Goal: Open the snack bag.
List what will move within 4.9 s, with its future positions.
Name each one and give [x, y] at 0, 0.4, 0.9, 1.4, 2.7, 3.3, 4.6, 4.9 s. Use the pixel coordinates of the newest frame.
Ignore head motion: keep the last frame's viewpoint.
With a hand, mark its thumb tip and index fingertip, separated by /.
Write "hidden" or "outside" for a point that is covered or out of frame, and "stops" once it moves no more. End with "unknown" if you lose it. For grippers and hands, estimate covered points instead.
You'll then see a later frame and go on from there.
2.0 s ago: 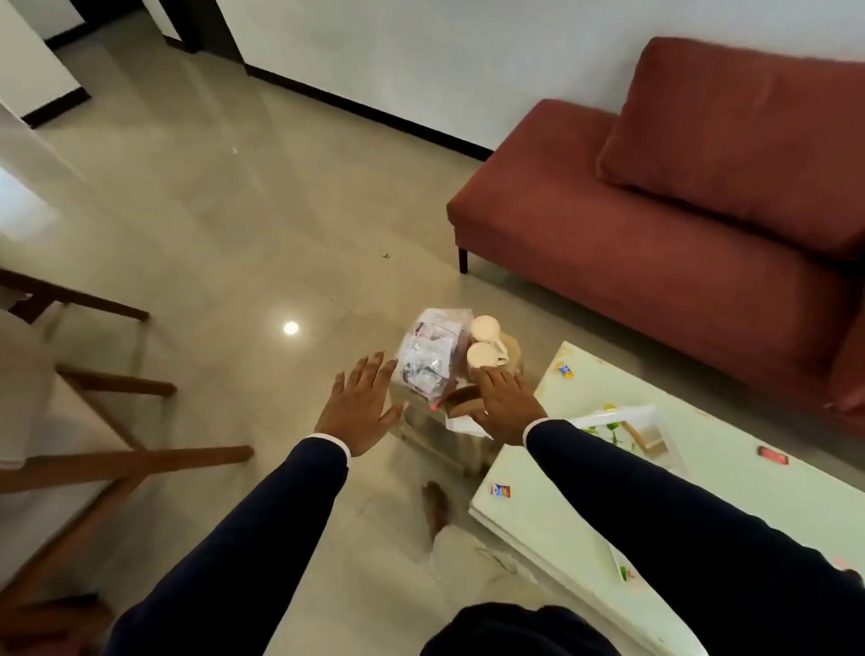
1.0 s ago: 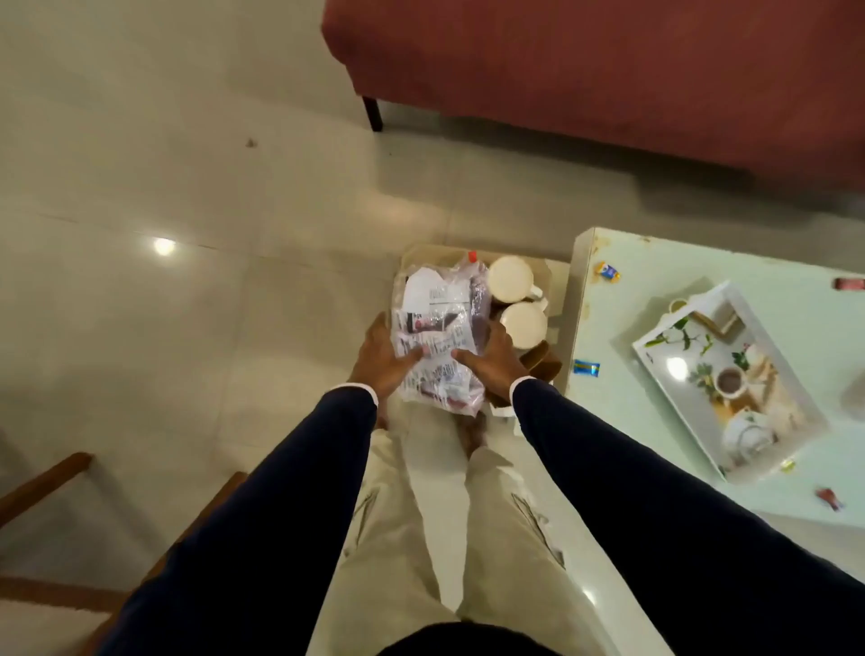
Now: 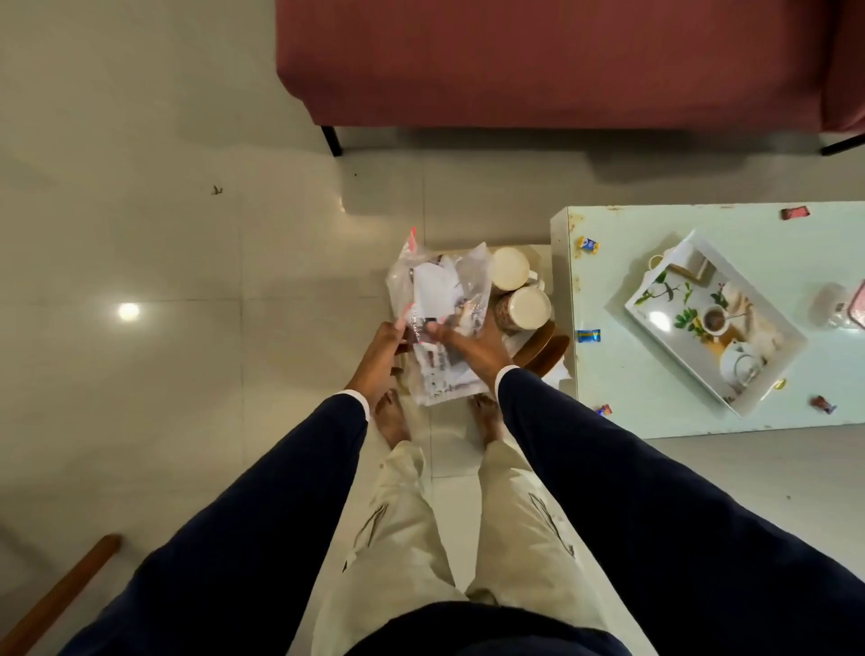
clear zip bag with red seal: [441, 321] [493, 369] [604, 451] outside outside outside outside outside
left hand: [400, 316]/[411, 332] [445, 328]/[425, 305] [581, 402]/[591, 412] outside outside outside outside outside
right hand: [428, 330]/[451, 300] [541, 351]/[522, 341] [668, 437]/[625, 429] outside outside outside outside outside

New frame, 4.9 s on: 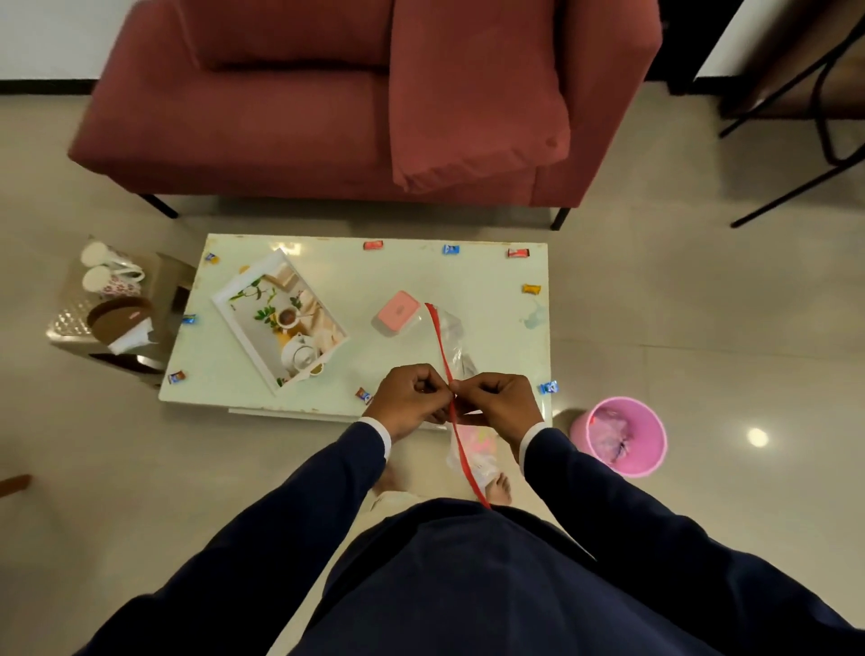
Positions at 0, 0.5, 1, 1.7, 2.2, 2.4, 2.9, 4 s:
clear zip bag with red seal: [464, 419] [444, 405] [437, 412] [430, 409] [435, 409] [435, 409] [434, 406] [403, 354]
left hand: [444, 397]/[444, 398] [435, 383]/[438, 387] [421, 392]/[424, 394] [420, 389]/[422, 389] [419, 384]/[422, 385] [417, 385]/[421, 384] [419, 374]/[423, 377] [337, 339]/[335, 355]
right hand: [453, 386]/[452, 395] [447, 381]/[441, 380] [436, 390]/[431, 389] [429, 390]/[425, 384] [422, 384]/[421, 377] [425, 385]/[419, 377] [432, 373]/[425, 377] [458, 318]/[464, 294]

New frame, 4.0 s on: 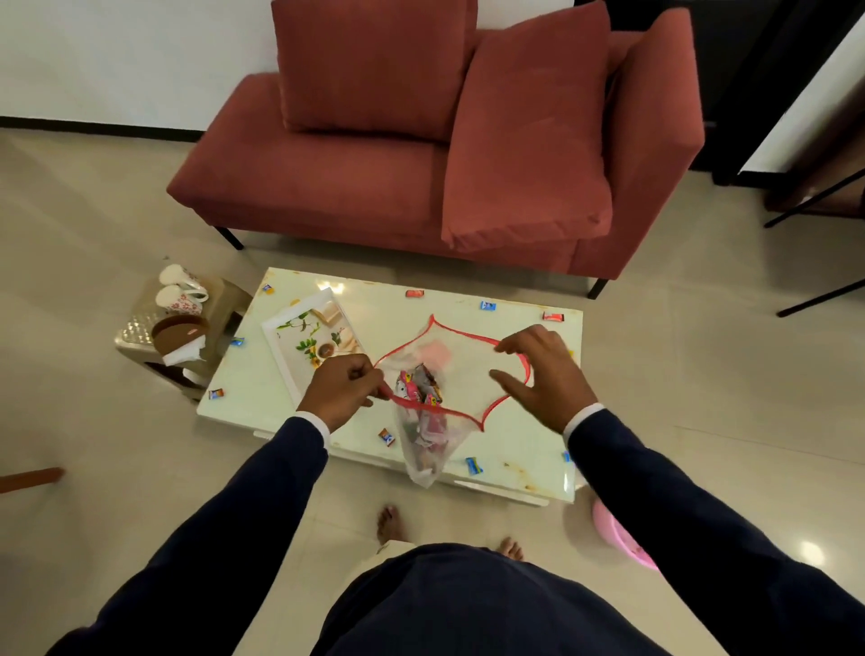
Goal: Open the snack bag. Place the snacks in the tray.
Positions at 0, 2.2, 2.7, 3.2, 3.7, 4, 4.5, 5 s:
clear zip bag with red seal: [435, 399] [332, 292] [317, 286] [226, 310] [148, 331] [119, 335] [122, 344] [189, 399]
pink snack packet: hidden hidden [171, 233] [94, 257] [35, 275] [65, 236] [210, 268] [245, 301]
pink snack packet: hidden hidden [276, 329] [192, 351] [119, 371] [100, 368] [97, 362] [156, 412]
red and orange snack packet: hidden hidden [205, 291] [133, 315] [72, 335] [41, 352] [41, 346] [138, 380]
left hand: [377, 377]/[373, 392] [242, 287]/[265, 286] [210, 304]/[237, 306] unknown

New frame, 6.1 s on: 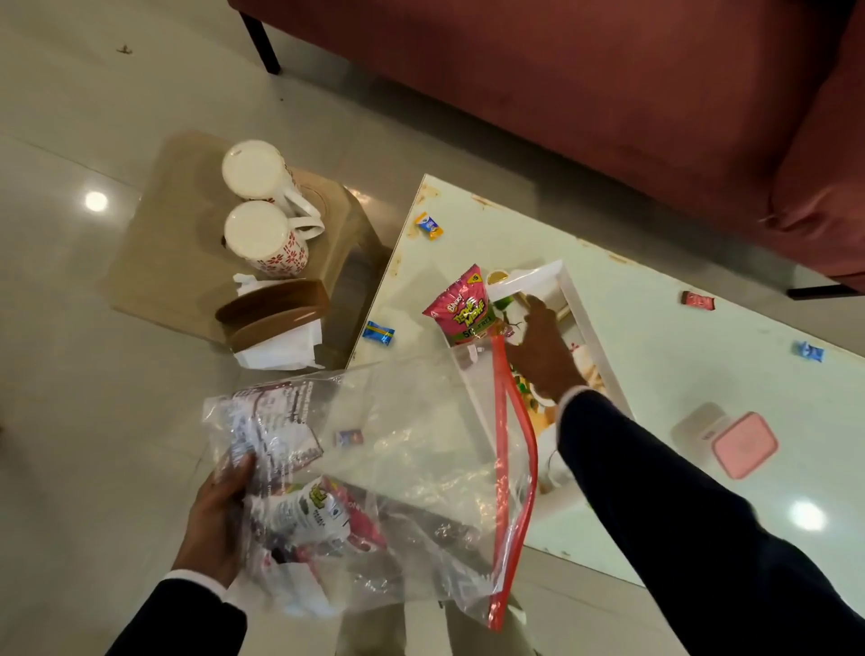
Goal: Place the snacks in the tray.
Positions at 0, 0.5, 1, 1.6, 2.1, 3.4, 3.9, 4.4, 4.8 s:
clear zip bag with red seal: [376, 480] [448, 453] [448, 471] [388, 437] [395, 464] [499, 515] [486, 520] [483, 534] [380, 482]
pink snack packet: [322, 517] [382, 488] [392, 495] [624, 383] [545, 302] [537, 281] stops
red and orange snack packet: [274, 430] [331, 403] [351, 408] [263, 417] [280, 428] [381, 418] [412, 452] [441, 485] [573, 395]
dark brown and white snack packet: hidden hidden hidden [308, 536] [314, 546] [376, 532] [389, 561] [363, 540] [287, 564]
left hand: [250, 458]/[273, 444] [315, 428]/[328, 409] [338, 425]/[345, 413] [247, 441]/[273, 424] [254, 452]/[283, 438] [359, 424]/[383, 426] [398, 473]/[409, 497] [354, 440]/[380, 472] [252, 459]/[298, 458]
right hand: [494, 337]/[523, 303] [528, 465]/[509, 454] [407, 518]/[406, 475] [645, 382]/[622, 374] [539, 277]/[547, 294] [461, 488]/[441, 449] unknown

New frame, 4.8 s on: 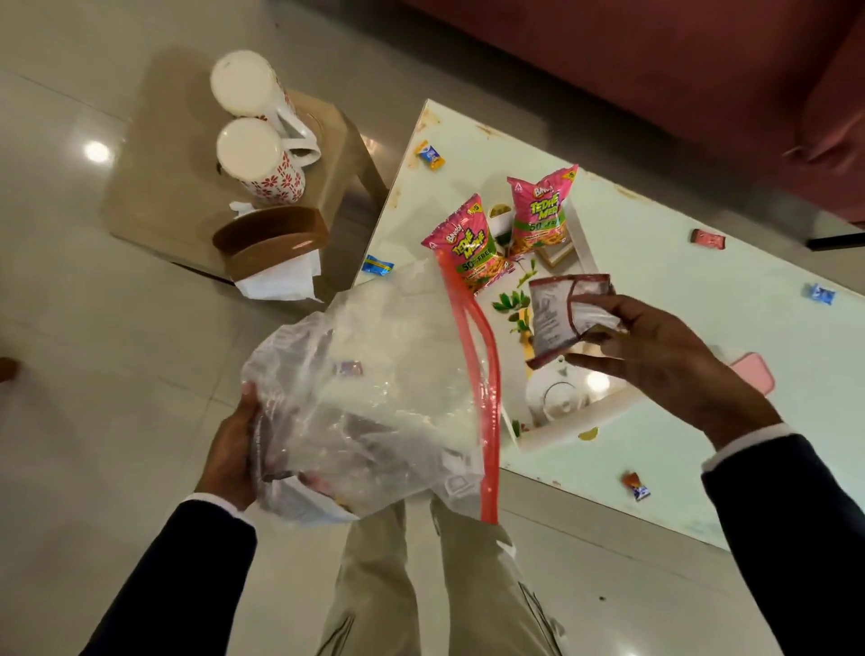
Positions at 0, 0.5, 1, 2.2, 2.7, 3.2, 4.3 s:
clear zip bag with red seal: [378, 406] [350, 391] [362, 394] [454, 452] [450, 455] [437, 419] [383, 403]
red and orange snack packet: [568, 315] [488, 261] [491, 284] stops
dark brown and white snack packet: [291, 473] [276, 468] [285, 473] [381, 466] [411, 437] [446, 402] [556, 256]
left hand: [255, 378]/[300, 382] [226, 390]/[270, 391] [233, 387]/[279, 386] [330, 381]/[373, 394] [322, 362]/[364, 372] [318, 353]/[338, 350] [307, 360]/[323, 354]
right hand: [594, 344]/[578, 304] [502, 322]/[475, 297] [484, 309]/[523, 277] unknown

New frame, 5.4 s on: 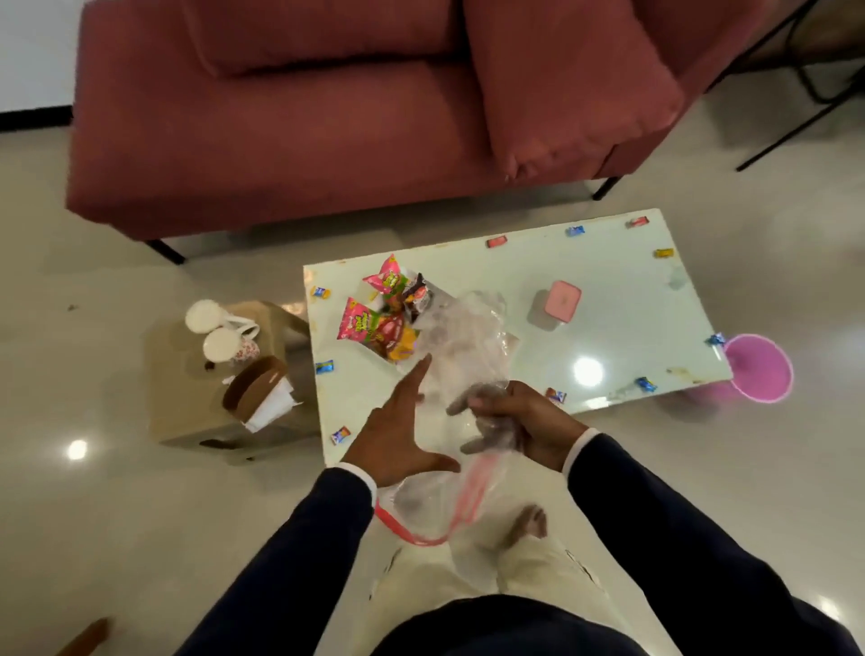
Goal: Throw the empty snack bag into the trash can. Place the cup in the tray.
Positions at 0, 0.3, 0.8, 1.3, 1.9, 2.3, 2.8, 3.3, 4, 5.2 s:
clear zip bag with red seal: [453, 413] [566, 437] [783, 494] outside outside outside [824, 360] [763, 353] [777, 354] hidden
left hand: [467, 471]/[434, 358] [524, 467]/[538, 420] [773, 502]/[783, 492] outside outside outside [809, 371]/[817, 352] [771, 371]/[769, 358] [786, 368]/[780, 354] [787, 530]/[749, 497]
right hand: [464, 407]/[451, 414] [602, 457]/[600, 458] [800, 530]/[795, 471] outside outside outside/[864, 364] [854, 349]/[828, 359] [777, 363]/[768, 351] [796, 369]/[783, 351] [821, 452]/[786, 399]

